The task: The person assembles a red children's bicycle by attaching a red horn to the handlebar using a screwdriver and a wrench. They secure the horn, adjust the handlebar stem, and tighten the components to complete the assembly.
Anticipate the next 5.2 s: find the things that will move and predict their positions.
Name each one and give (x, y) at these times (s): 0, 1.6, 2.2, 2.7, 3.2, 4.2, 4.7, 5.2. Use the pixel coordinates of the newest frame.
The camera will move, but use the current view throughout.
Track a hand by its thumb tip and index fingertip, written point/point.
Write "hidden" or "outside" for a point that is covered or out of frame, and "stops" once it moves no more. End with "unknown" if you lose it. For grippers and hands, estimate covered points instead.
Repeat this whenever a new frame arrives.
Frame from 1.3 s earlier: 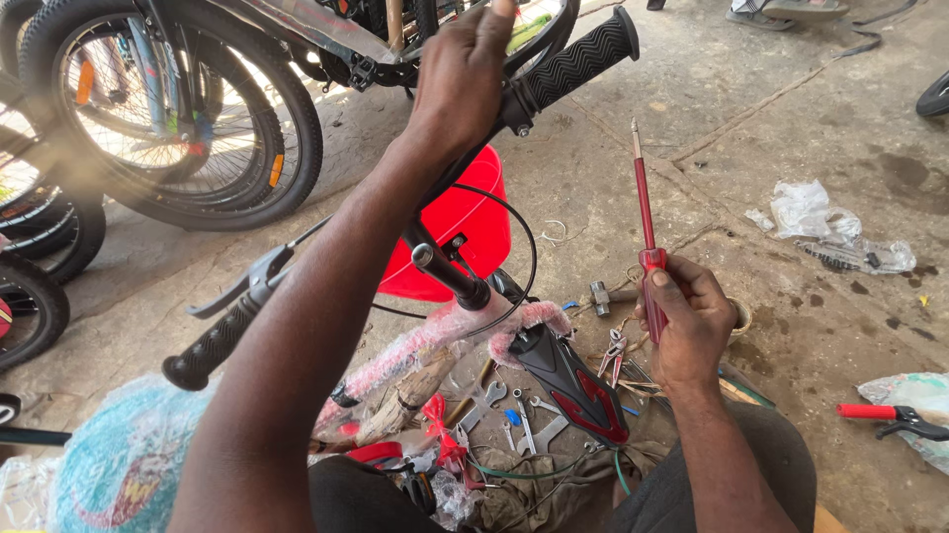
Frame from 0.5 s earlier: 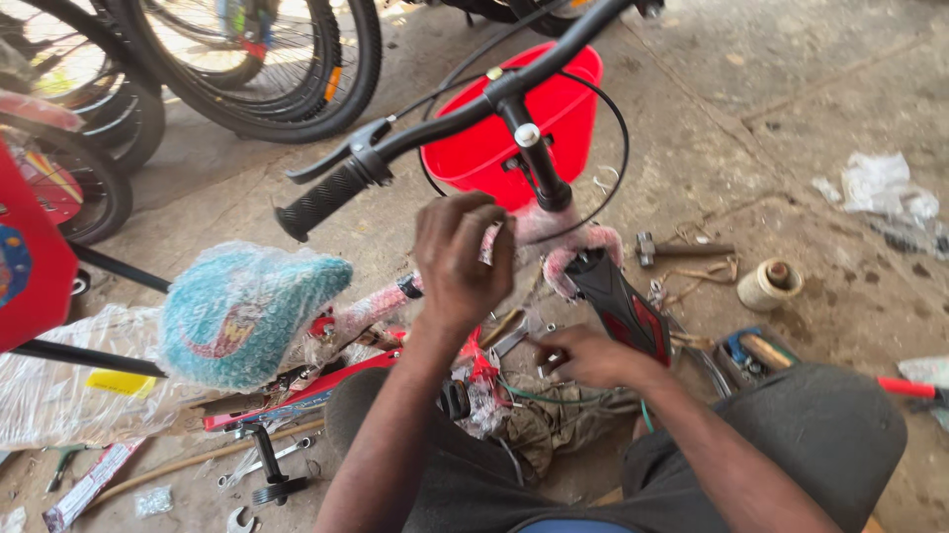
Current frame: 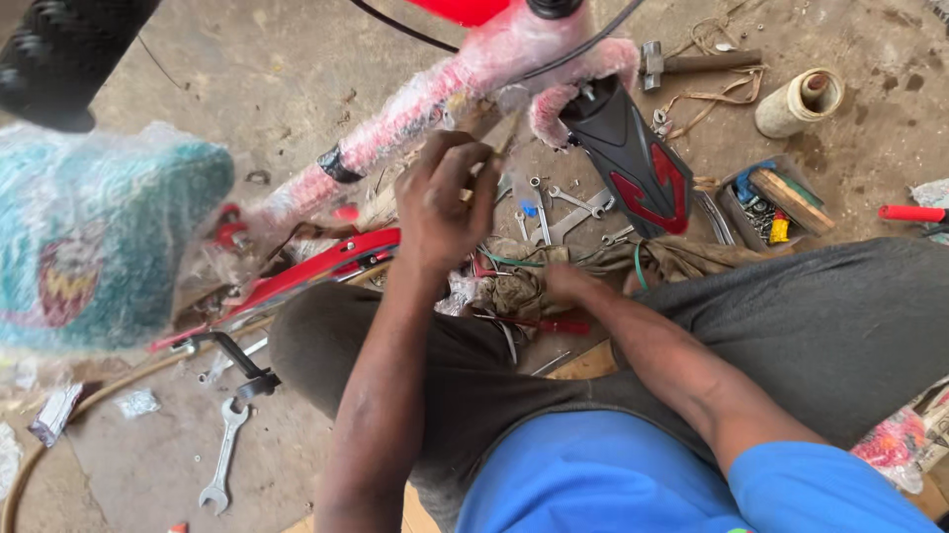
red children's bicycle: (526, 44) hidden (541, 50) (537, 51) (537, 53) (550, 51) stops
right hand: (546, 299)/(548, 291) outside outside outside outside outside outside outside

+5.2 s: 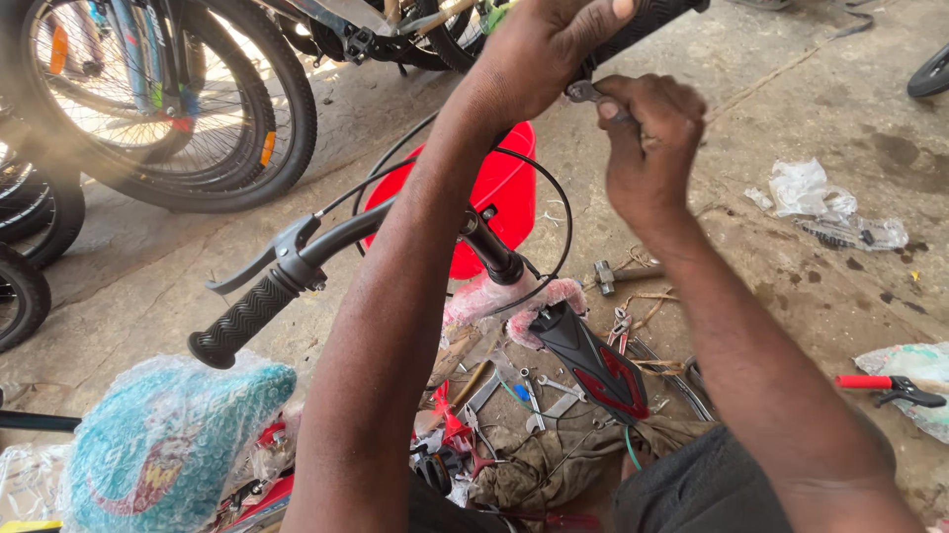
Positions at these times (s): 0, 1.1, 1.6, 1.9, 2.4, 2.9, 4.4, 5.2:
red bulb horn: (449, 416) (449, 416) (449, 416) (449, 416) (449, 416) (484, 415) (506, 382) (521, 378)
left hand: (626, 4)/(610, 27) (648, 98)/(617, 46) unknown
right hand: (605, 98)/(594, 99) (573, 398)/(565, 386) (543, 467)/(536, 460) (544, 455)/(539, 448) (458, 444)/(446, 423) (490, 414)/(482, 401) (552, 383)/(538, 385) (571, 361)/(539, 373)

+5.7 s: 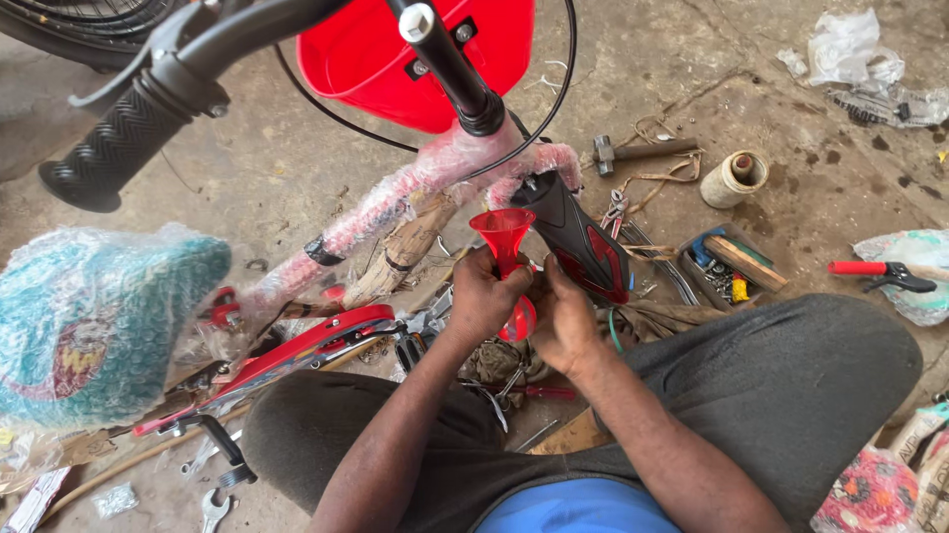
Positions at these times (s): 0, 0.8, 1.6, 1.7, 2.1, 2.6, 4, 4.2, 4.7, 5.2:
red bulb horn: (509, 269) (509, 272) (498, 269) (499, 269) (507, 278) (515, 280) (533, 268) (529, 245) (453, 155) (469, 185)
left hand: (523, 270)/(523, 267) (522, 273)/(516, 269) (518, 267)/(523, 266) (515, 262)/(522, 263) (526, 269)/(533, 277) (535, 273)/(541, 278) (544, 280)/(543, 260) (547, 268)/(540, 245) (517, 166)/(489, 122) (517, 206)/(490, 164)
right hand: (563, 254)/(529, 266) (558, 265)/(525, 271) (550, 270)/(534, 269) (540, 276)/(534, 270) (542, 274)/(535, 279) (554, 270)/(548, 280) (570, 266)/(561, 254) (568, 262)/(563, 245) (528, 176)/(524, 123) (532, 214)/(540, 158)

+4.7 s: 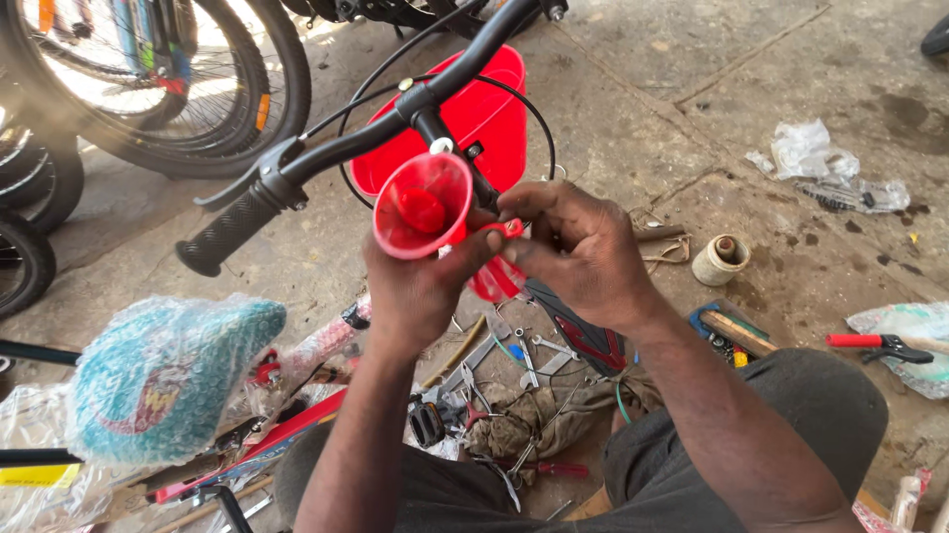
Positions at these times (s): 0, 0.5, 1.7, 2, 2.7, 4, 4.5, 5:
red bulb horn: (452, 230) (466, 252) (513, 326) (515, 326) (512, 328) (561, 300) (727, 284) (839, 206)
red children's bicycle: (482, 207) (482, 207) (482, 207) (482, 207) (482, 207) (482, 207) (482, 207) (460, 233)
left hand: (501, 236)/(479, 205) (504, 267)/(482, 236) (532, 317)/(520, 296) (534, 319)/(522, 297) (530, 322)/(514, 304) (570, 325)/(557, 282) (688, 203)/(669, 111) unknown
right hand: (511, 244)/(506, 205) (517, 275)/(522, 231) (550, 327)/(554, 328) (557, 328)/(552, 328) (557, 324)/(561, 306) (582, 320)/(580, 285) (733, 311)/(742, 299) (828, 255)/(836, 251)

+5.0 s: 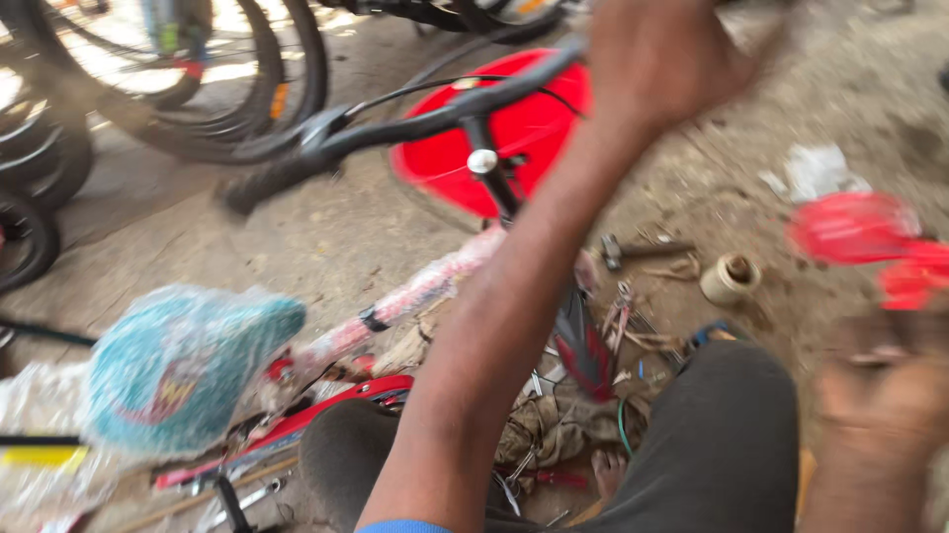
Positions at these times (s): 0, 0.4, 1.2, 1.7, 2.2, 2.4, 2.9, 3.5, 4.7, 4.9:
red bulb horn: (890, 244) (804, 189) (585, 50) (581, 48) (588, 59) (559, 64) (516, 86) (513, 86) (515, 77) (511, 87)
red children's bicycle: (511, 252) (509, 274) (462, 250) stops
right hand: (874, 292)/(884, 289) (758, 161)/(768, 143) (594, 63)/(590, 32) (587, 92)/(590, 44) (612, 82)/(604, 43) (621, 73)/(600, 49) (571, 103)/(543, 46) (559, 107)/(547, 75) stops

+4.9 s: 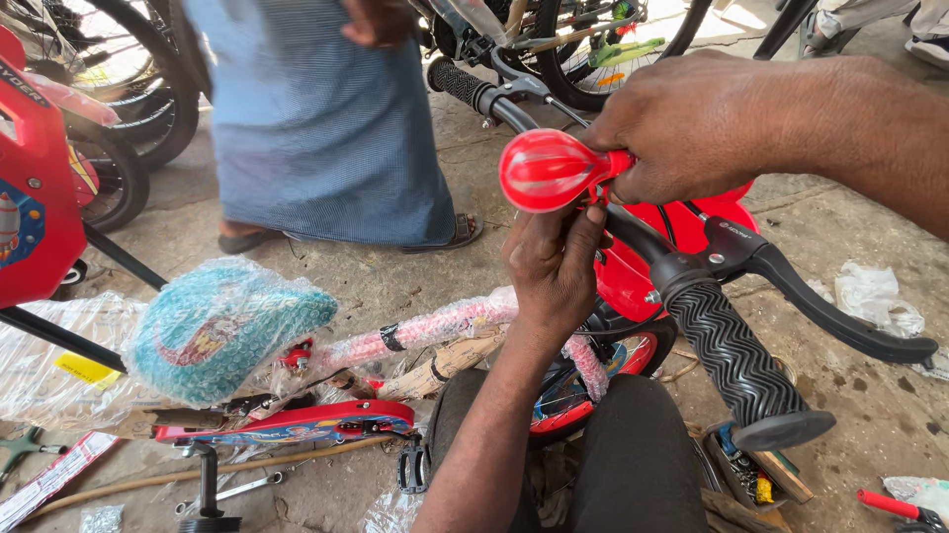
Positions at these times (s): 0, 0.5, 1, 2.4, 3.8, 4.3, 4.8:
red bulb horn: (578, 169) (582, 159) (578, 169) (594, 183) (618, 195) (583, 196) (574, 184)
left hand: (593, 207)/(588, 191) (587, 216)/(594, 196) (576, 208)/(591, 209) (579, 234)/(601, 225) (593, 235)/(610, 221) (594, 294)/(608, 275) (590, 205)/(546, 180)
right hand: (622, 198)/(616, 162) (624, 203)/(638, 169) (615, 218)/(622, 178) (643, 188)/(611, 166) (701, 149)/(686, 115) (654, 158)/(638, 130) (642, 162)/(635, 137)

